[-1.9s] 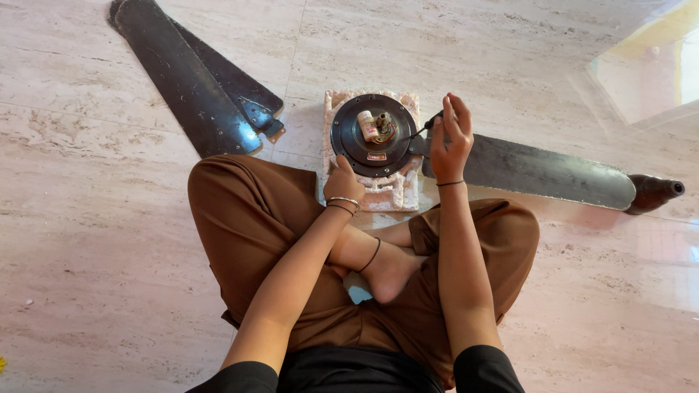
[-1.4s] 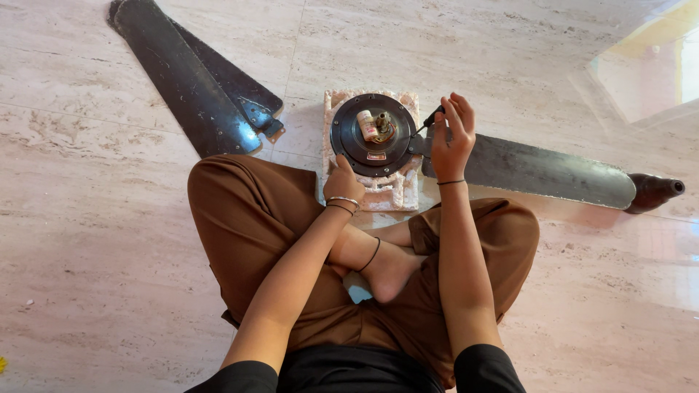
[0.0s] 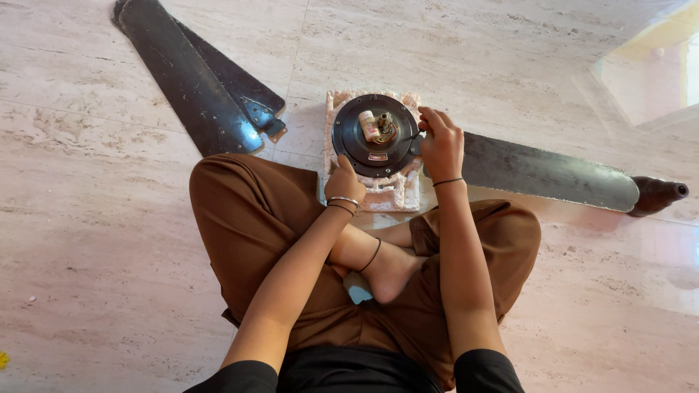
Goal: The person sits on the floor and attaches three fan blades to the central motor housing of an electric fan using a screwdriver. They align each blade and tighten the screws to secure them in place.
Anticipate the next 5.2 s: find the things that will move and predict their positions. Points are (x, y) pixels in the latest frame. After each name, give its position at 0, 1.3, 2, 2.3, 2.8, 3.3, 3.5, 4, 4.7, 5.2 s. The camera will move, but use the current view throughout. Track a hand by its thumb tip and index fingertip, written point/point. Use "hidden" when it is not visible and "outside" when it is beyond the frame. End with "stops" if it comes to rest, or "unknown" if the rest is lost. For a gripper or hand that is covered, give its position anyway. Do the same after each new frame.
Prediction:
black-handled screwdriver: (421, 131) (430, 127) (427, 130) (424, 130) (429, 131) (426, 132) (427, 133) outside stops
right hand: (428, 124)/(421, 109) (439, 123)/(442, 101) (439, 128)/(433, 111) (433, 125)/(431, 115) (443, 129)/(445, 106) (436, 129)/(434, 121) (442, 130)/(436, 121) (467, 127)/(459, 140) (473, 132)/(461, 146) (427, 135)/(430, 134)

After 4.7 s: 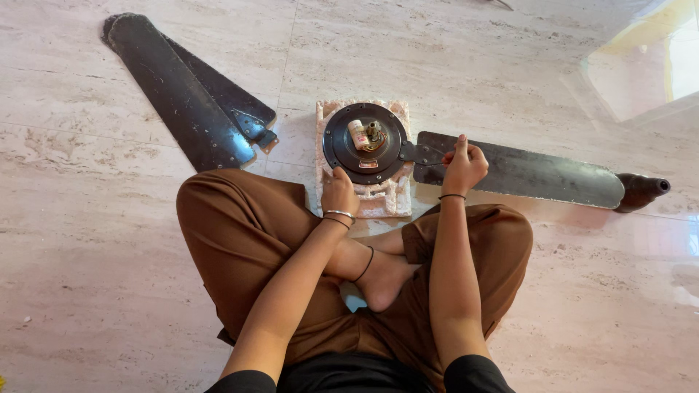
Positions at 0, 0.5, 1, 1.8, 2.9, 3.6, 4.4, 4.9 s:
black-handled screwdriver: (502, 3) (502, 3) (502, 3) (502, 3) (502, 3) (483, 18) (396, 79) (446, 99)
left hand: (346, 187)/(339, 176) (340, 192)/(332, 176) (342, 177)/(333, 172) (318, 126)/(315, 124) (312, 131)/(309, 131) (310, 132)/(308, 132) (326, 127)/(321, 127) (384, 276)/(384, 272)
right hand: (464, 134)/(453, 148) (419, 138)/(422, 137) (431, 140)/(459, 122) (465, 67)/(466, 65) (481, 38)/(512, 11) (478, 42)/(485, 31) (416, 91)/(412, 90) (464, 131)/(462, 122)

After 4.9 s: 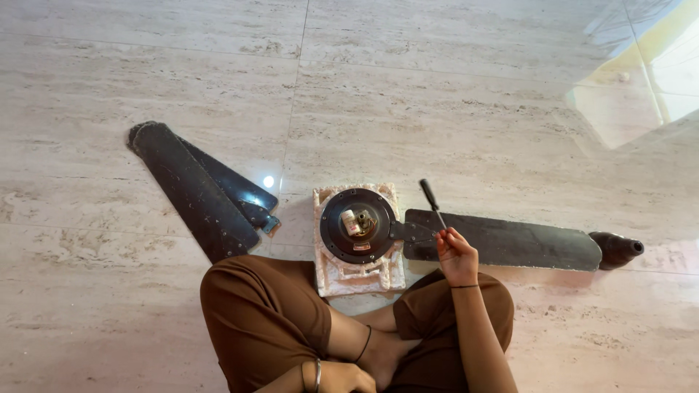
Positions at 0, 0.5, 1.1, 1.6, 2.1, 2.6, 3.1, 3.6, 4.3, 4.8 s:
black-handled screwdriver: (434, 204) (469, 215) (463, 256) (446, 262) (432, 242) (411, 238) (421, 211) (423, 207) (419, 209) (413, 210)
left hand: outside (376, 357)/(371, 355) (385, 335)/(383, 328) (394, 295)/(382, 301) (394, 305)/(391, 298) (392, 256)/(390, 253) (393, 252)/(391, 254) (388, 254)/(386, 255) (393, 253)/(390, 255) (404, 227)/(401, 214)
right hand: (453, 236)/(450, 227) (451, 240)/(450, 228) (437, 254)/(437, 248) (421, 253)/(421, 251) (408, 246)/(413, 241) (394, 251)/(399, 243) (411, 209)/(407, 210) (414, 208)/(418, 208) (411, 211)/(414, 209) (407, 214)/(409, 214)

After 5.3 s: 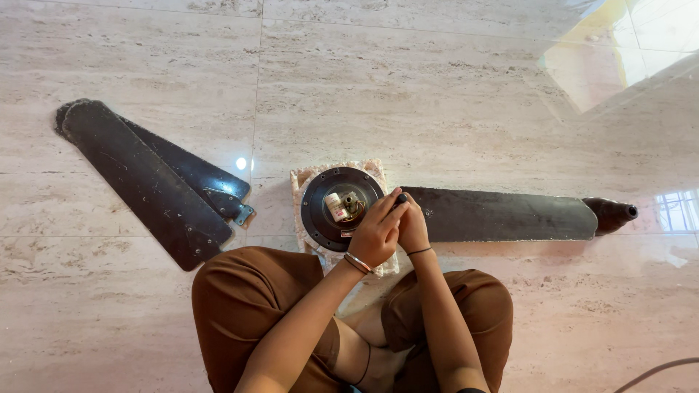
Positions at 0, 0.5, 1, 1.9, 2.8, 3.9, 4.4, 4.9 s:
black-handled screwdriver: (400, 200) hidden hidden (372, 206) (307, 206) (317, 199) (302, 209) (312, 221)
black fan motor with one blade: (343, 209) (343, 209) (343, 209) (343, 209) (345, 203) (349, 194) stops
white foam packing block: (344, 219) (344, 219) (344, 219) (344, 219) (344, 217) (356, 205) (364, 202) (362, 196)
left hand: (395, 222)/(407, 202) (392, 221)/(396, 200) (392, 222)/(394, 209) (374, 212)/(375, 193) (310, 205)/(307, 198) (324, 203)/(315, 196) (306, 210)/(296, 209) (315, 225)/(306, 228)
right hand: (389, 211)/(392, 205) (400, 208)/(388, 193) (406, 208)/(394, 193) (376, 213)/(376, 197) (450, 216)/(444, 224) (404, 221)/(399, 220) (380, 268)/(404, 227) (406, 244)/(403, 209)

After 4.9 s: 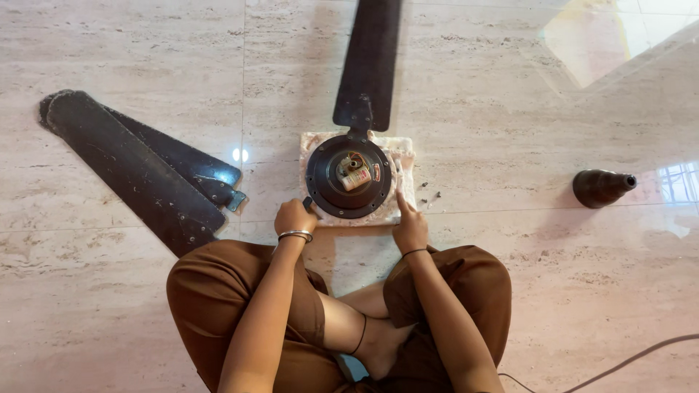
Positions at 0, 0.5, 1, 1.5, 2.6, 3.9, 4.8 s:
black-handled screwdriver: (309, 205) (318, 206) (321, 208) (310, 201) (286, 197) (313, 200) (313, 200)
left hand: (312, 210)/(303, 212) (324, 214)/(313, 216) (324, 217)/(316, 217) (313, 211)/(305, 210) (292, 198)/(289, 192) (314, 204)/(305, 206) (317, 204)/(306, 206)
right hand: (404, 226)/(400, 191) (451, 203)/(462, 179) (430, 211)/(439, 174) (441, 199)/(439, 189) (411, 171)/(403, 169) (427, 167)/(420, 172) (411, 159)/(407, 157)

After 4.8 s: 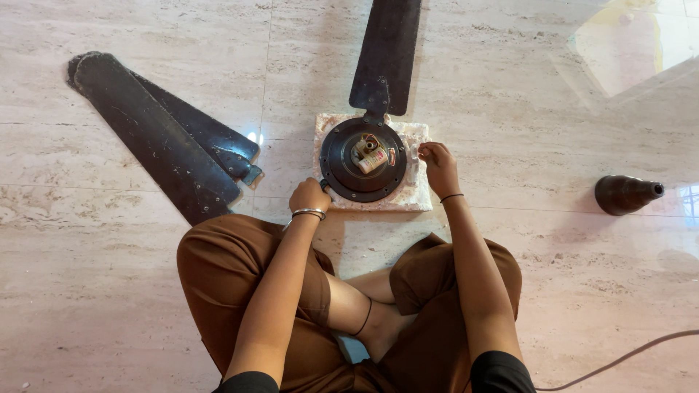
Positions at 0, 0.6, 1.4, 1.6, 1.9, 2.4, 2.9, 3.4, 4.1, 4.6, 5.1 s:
small metal screw: hidden hidden hidden hidden hidden (438, 182) (438, 182) (438, 182) (419, 187) (425, 184) (415, 174)
right hand: (425, 149)/(421, 147) (422, 153)/(419, 150) (488, 168)/(479, 163) (475, 185)/(467, 185) (462, 188)/(457, 185) (471, 196)/(469, 192) (447, 195)/(447, 191) (446, 193)/(449, 192) (419, 189)/(415, 191) (424, 186)/(424, 181) (426, 191)/(416, 178)

